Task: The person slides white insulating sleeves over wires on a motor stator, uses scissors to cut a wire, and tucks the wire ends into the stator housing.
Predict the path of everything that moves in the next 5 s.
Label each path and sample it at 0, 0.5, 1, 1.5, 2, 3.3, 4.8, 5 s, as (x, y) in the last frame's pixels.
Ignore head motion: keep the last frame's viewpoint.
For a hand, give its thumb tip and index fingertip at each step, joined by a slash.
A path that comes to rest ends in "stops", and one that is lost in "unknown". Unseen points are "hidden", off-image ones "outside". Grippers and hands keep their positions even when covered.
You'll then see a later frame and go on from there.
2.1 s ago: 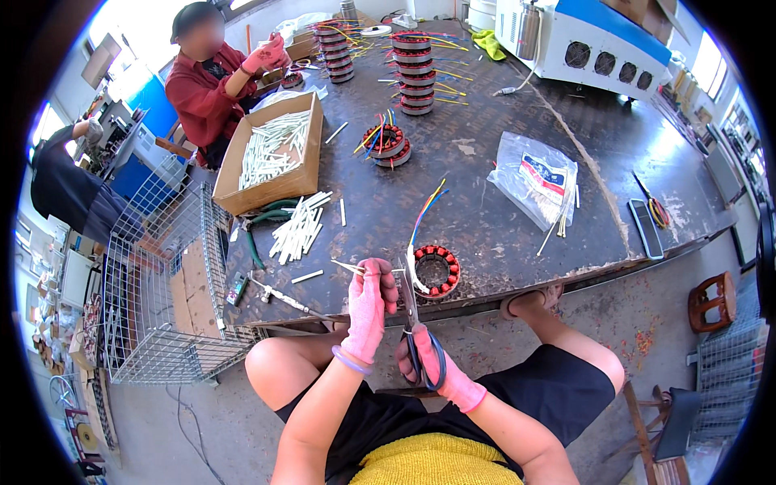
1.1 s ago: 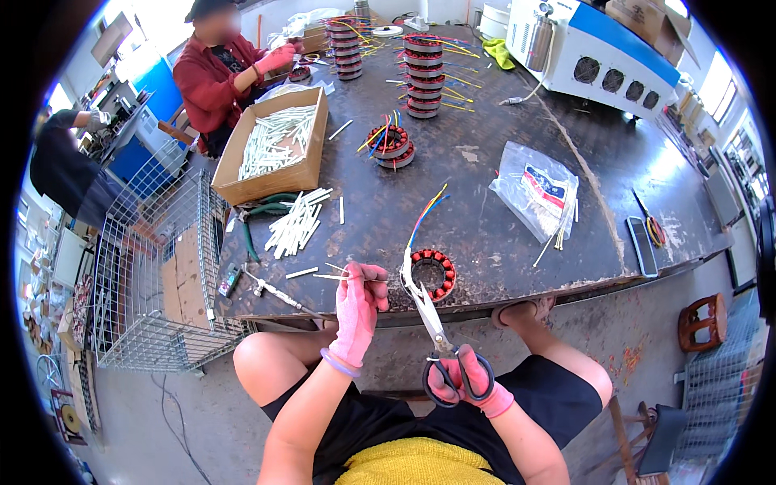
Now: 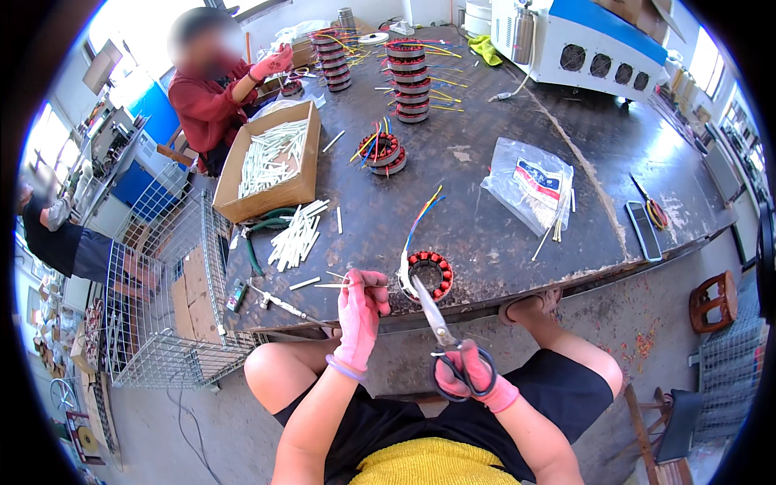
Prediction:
black-handled scissors: (446, 342) (622, 238) (603, 228) stops
thin cable tie offcuts: (339, 281) (247, 279) hidden hidden hidden hidden hidden hidden
red-wound stator with tied leads: (426, 276) (426, 276) (426, 276) (360, 298) (203, 297) (183, 308) hidden hidden
red-wound stator with loose leads: (381, 149) (381, 149) (381, 149) (381, 149) (381, 149) (379, 150) (412, 257) (414, 258)
left hand: (352, 268)/(374, 280) (264, 269)/(285, 275) (206, 244)/(192, 256) (338, 331)/(332, 316) (213, 297)/(206, 296) (337, 247)/(314, 209) (416, 282)/(419, 273) (419, 282)/(421, 271)
right hand: (470, 340)/(446, 380) (618, 235)/(631, 229) (478, 261)/(482, 256) (361, 284)/(358, 268) (323, 308)/(311, 283) (392, 148)/(407, 150) (425, 250)/(424, 251) (426, 254)/(426, 251)

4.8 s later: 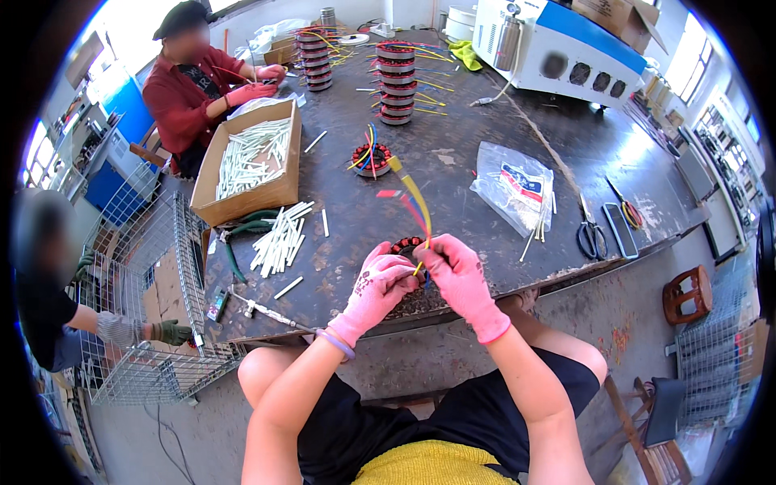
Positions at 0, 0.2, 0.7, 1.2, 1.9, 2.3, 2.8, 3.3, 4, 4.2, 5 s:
left hand: (409, 284)/(413, 275) (413, 283)/(414, 273) (425, 287)/(421, 275) (436, 290)/(433, 278) (371, 253)/(377, 248) (443, 279)/(455, 262) (458, 297)/(463, 277) (460, 294)/(464, 276) (460, 291)/(462, 277) (455, 277)/(457, 263) (422, 271)/(431, 267)
right hand: (422, 252)/(420, 252) (425, 256)/(423, 253) (430, 248)/(430, 248) (438, 250)/(434, 248) (295, 294)/(282, 273) (237, 161)/(248, 156) (264, 179)/(282, 165) (265, 181)/(277, 171) (269, 151)/(275, 149) (251, 111)/(263, 106) (444, 242)/(439, 235)

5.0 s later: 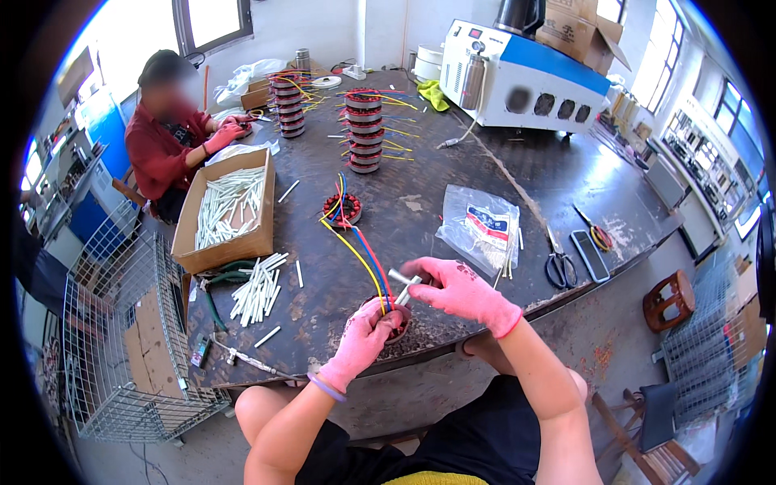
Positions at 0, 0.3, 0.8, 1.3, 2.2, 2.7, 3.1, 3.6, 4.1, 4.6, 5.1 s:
white insulating sleeve: (405, 292) (412, 289) (440, 270) (442, 285) (425, 232) (446, 221) (437, 197) (428, 203) (410, 242) (395, 285) hidden
white insulating sleeve: (401, 278) (436, 290) (461, 269) (447, 287) (434, 252) (468, 227) (471, 203) (464, 205) (446, 239) (413, 303) (404, 327)
left hand: (395, 317)/(404, 313) (395, 317)/(404, 309) (395, 296)/(406, 293) (394, 286)/(402, 271) (398, 289)/(404, 276) (394, 291)/(404, 283) (392, 289)/(402, 286) (393, 290)/(403, 285) (395, 289)/(405, 286) (370, 276)/(381, 264) (392, 287)/(403, 288)
right hand: (413, 291)/(409, 283) (405, 299)/(398, 292) (439, 269)/(443, 269) (431, 297)/(432, 294) (398, 241)/(407, 238) (440, 218)/(426, 217) (434, 187)/(422, 194) (421, 192)/(417, 202) (407, 246)/(408, 246) (387, 304)/(390, 293) (391, 324)/(394, 313)

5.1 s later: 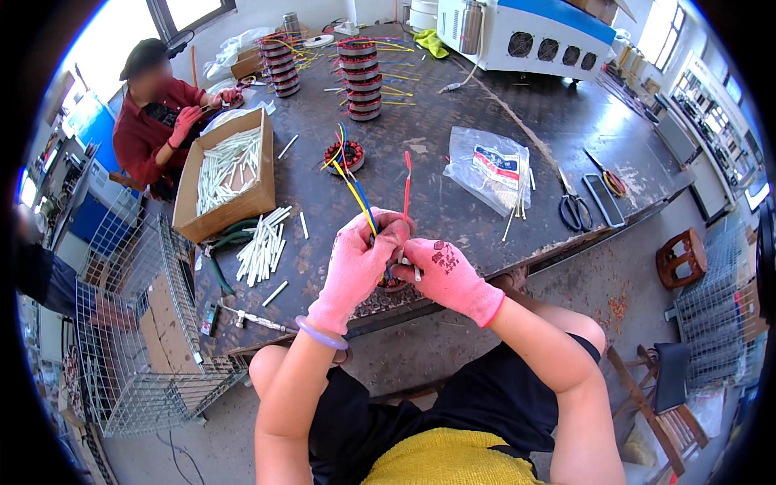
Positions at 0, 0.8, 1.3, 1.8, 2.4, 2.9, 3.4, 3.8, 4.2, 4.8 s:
red-wound stator with loose leads: (390, 272) (402, 257) (395, 259) (393, 261) (389, 265) (386, 264) (397, 259) stops
white insulating sleeve: hidden hidden (454, 226) (394, 161) (376, 175) hidden hidden hidden (408, 262) (408, 262)
white insulating sleeve: (413, 272) (419, 261) (481, 212) (426, 137) (393, 156) (409, 241) (417, 256) (408, 265) (456, 244) (384, 144)
left hand: (397, 227)/(409, 228) (403, 221)/(412, 216) (394, 230)/(403, 222) (406, 247)/(413, 241) (408, 250)/(414, 241) (374, 223)/(388, 212) (411, 229)/(420, 221) (405, 228)/(416, 218) (385, 229)/(387, 208) (394, 247)/(399, 232)
right hand: (399, 268)/(403, 257) (415, 264)/(415, 253) (455, 211)/(433, 217) (376, 154)/(380, 164) (349, 180)/(388, 180) (394, 251)/(414, 247) (409, 265)/(419, 257) (406, 271)/(409, 258) (445, 248)/(436, 244) (374, 155)/(374, 157)

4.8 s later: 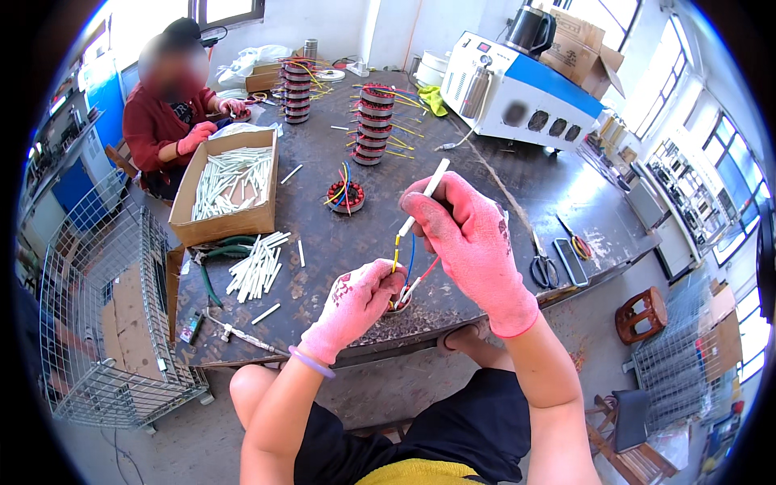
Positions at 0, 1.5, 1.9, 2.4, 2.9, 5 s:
red-wound stator with loose leads: (393, 295) (383, 291) (381, 304) (377, 312) (373, 312) (394, 313)
white insulating sleeve: (423, 198) (382, 304) (360, 307) (359, 304) hidden (398, 318)
left hand: (394, 285)/(399, 273) (384, 312)/(378, 282) (366, 326)/(372, 316) (375, 320)/(375, 303) (369, 311)/(367, 296) (286, 301)/(277, 287)
right hand: (413, 204)/(409, 206) (392, 325)/(406, 295) (389, 333)/(392, 311) (392, 337)/(394, 313) (390, 339)/(389, 312) (416, 357)/(414, 342)

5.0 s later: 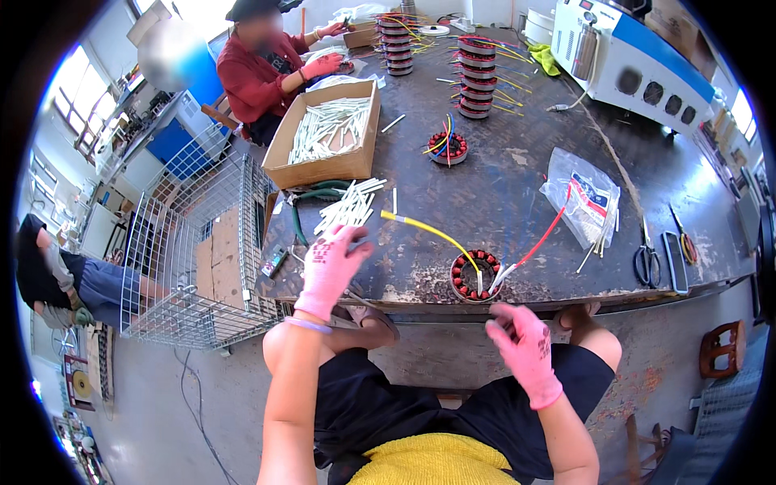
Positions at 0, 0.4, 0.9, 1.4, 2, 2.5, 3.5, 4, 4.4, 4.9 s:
short white insulating sleeve: hidden (429, 308) (460, 329) (465, 333) (466, 335) (465, 311) (473, 269) hidden hidden hidden
left hand: (369, 248)/(363, 233) (418, 304)/(424, 297) (444, 301)/(466, 282) (459, 308)/(467, 285) (467, 308)/(470, 284) (457, 309)/(470, 284) (467, 299)/(466, 250) (469, 298)/(461, 255) (467, 308)/(460, 282) (471, 307)/(469, 284)
right hand: (490, 329)/(493, 312) (446, 344)/(444, 331) (459, 345)/(456, 347) (464, 349)/(463, 351) (465, 351)/(463, 356) (469, 321)/(460, 329) (473, 307)/(494, 265) (481, 275)/(467, 268) (475, 283)/(473, 277) (485, 290)/(481, 284)

